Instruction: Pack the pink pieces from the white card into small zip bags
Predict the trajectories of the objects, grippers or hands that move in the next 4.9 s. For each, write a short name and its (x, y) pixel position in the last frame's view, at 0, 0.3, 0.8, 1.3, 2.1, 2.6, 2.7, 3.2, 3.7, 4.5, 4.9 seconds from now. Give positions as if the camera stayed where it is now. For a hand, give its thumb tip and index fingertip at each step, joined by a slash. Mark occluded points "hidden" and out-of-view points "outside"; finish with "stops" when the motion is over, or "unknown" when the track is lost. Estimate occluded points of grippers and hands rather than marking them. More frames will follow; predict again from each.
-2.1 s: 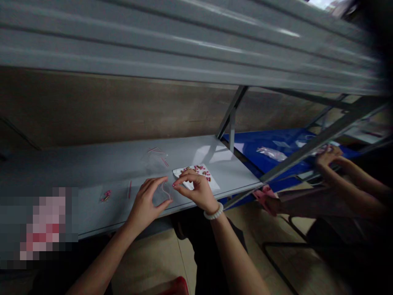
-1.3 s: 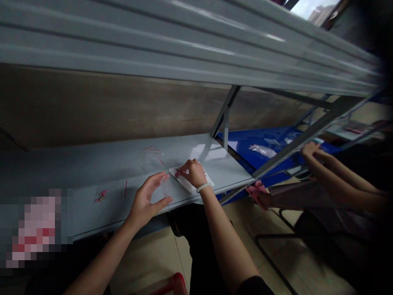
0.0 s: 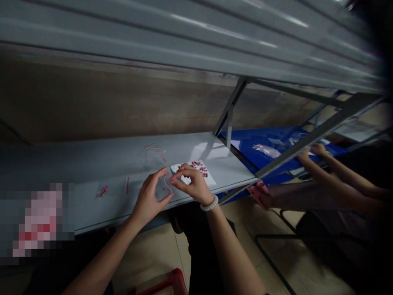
small pink piece: hidden hidden hidden hidden hidden hidden (178, 172) (173, 180) hidden hidden hidden
small pink piece: hidden hidden hidden hidden hidden hidden hidden hidden hidden (179, 167) (166, 180)
right hand: (172, 182)/(171, 181) (169, 184)/(168, 182) (181, 168)/(180, 168) (181, 167)/(180, 168) (186, 166)/(184, 165) (180, 171)/(180, 170) (180, 171)/(180, 171) (174, 180)/(174, 177) (185, 166)/(183, 165) (179, 168)/(176, 169) (167, 182)/(166, 179)

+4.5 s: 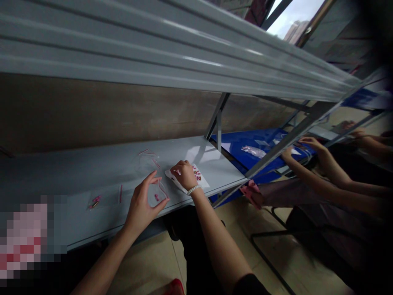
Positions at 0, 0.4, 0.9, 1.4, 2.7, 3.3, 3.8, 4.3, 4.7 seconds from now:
small clear zip bag: (158, 193) (156, 192) (156, 190) (155, 189) (153, 185) (152, 191) (152, 191) (148, 196) (149, 198)
small pink piece: (173, 171) (160, 185) hidden hidden hidden hidden hidden hidden hidden
left hand: (166, 197)/(156, 172) (163, 196)/(155, 171) (165, 192)/(148, 169) (163, 193)/(149, 169) (150, 183)/(151, 175) (148, 184)/(146, 184) (145, 186)/(144, 187) (144, 188)/(146, 190) (146, 191)/(147, 193)
right hand: (172, 172)/(170, 173) (161, 187)/(159, 184) (178, 173)/(177, 174) (171, 173)/(170, 174) (162, 180)/(164, 183) (157, 183)/(159, 184) (159, 183)/(162, 185) (151, 190)/(148, 178) (151, 192)/(151, 191)

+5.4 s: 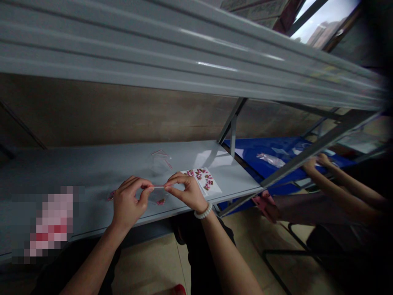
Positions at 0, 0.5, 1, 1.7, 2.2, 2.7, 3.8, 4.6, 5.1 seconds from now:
small clear zip bag: (158, 197) (157, 195) (154, 195) (119, 188) (118, 190) (122, 193) stops
small clear zip bag: hidden hidden hidden hidden hidden hidden (166, 178) (169, 209) (170, 211)
left hand: (151, 185)/(152, 190) (150, 185)/(152, 190) (149, 187)/(151, 191) (118, 174)/(121, 164) (109, 183)/(109, 178) (106, 182)/(105, 180) (162, 183)/(167, 183) (167, 206)/(165, 206) (173, 214)/(170, 216)
right hand: (165, 188)/(165, 187) (162, 190)/(163, 180) (156, 186)/(158, 188) (129, 173)/(127, 174) (129, 186)/(131, 188) (147, 181)/(146, 182) (171, 170)/(170, 171) (173, 205)/(172, 205) (171, 211)/(172, 212)

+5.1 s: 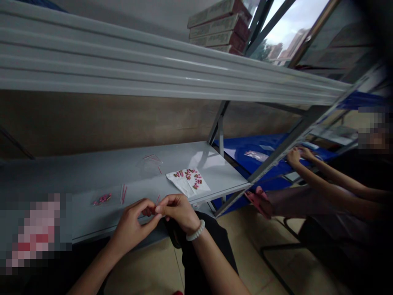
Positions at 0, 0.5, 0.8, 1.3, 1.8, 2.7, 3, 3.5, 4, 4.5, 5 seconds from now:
small clear zip bag: (155, 210) (154, 218) (152, 219) (149, 211) (153, 208) (155, 211) (157, 216) (158, 216) (154, 212) (159, 190) (159, 191)
left hand: (159, 213)/(155, 215) (155, 214)/(150, 226) (152, 212)/(146, 224) (144, 206)/(138, 218) (158, 218)/(160, 195) (159, 215)/(160, 198) (159, 218)/(165, 198) (163, 220)/(166, 200) (161, 215)/(163, 199) (165, 194)/(165, 180) (165, 194)/(165, 180)
right hand: (155, 209)/(158, 210) (154, 216)/(156, 217) (151, 217)/(157, 216) (156, 206)/(161, 204) (155, 208)/(164, 202) (152, 209)/(166, 202) (152, 215)/(163, 205) (156, 210)/(161, 205) (158, 205)/(162, 203) (184, 172)/(183, 172) (180, 174)/(182, 175)

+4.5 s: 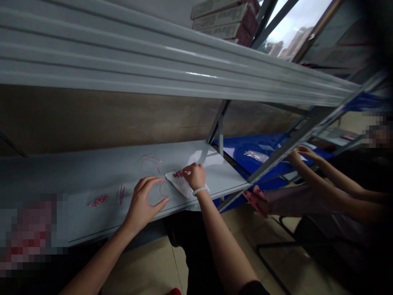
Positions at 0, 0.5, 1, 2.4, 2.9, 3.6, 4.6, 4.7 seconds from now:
right hand: (184, 172)/(183, 173) (180, 174)/(181, 175) (172, 177)/(172, 176) (176, 174)/(179, 174) (177, 171)/(177, 172) (176, 169)/(174, 170) (178, 173)/(179, 172) (178, 172)/(178, 171)

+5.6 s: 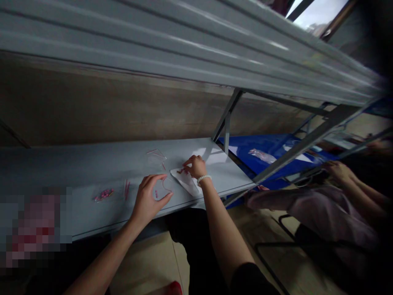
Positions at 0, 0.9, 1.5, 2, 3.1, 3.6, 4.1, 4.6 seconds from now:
small clear zip bag: (160, 189) (160, 190) (160, 189) (161, 189) (159, 188) (160, 187) (158, 186) (155, 181)
left hand: (169, 191)/(167, 177) (168, 190)/(166, 176) (168, 191)/(166, 177) (168, 190)/(165, 176) (167, 189)/(164, 176) (165, 189)/(164, 176) (165, 188)/(161, 175) (162, 184)/(150, 168)
right hand: (186, 166)/(184, 165) (166, 186)/(165, 181) (182, 170)/(181, 170) (180, 166)/(178, 166) (178, 171)/(179, 171) (169, 182)/(165, 180) (166, 175)/(167, 172) (165, 181)/(166, 182)

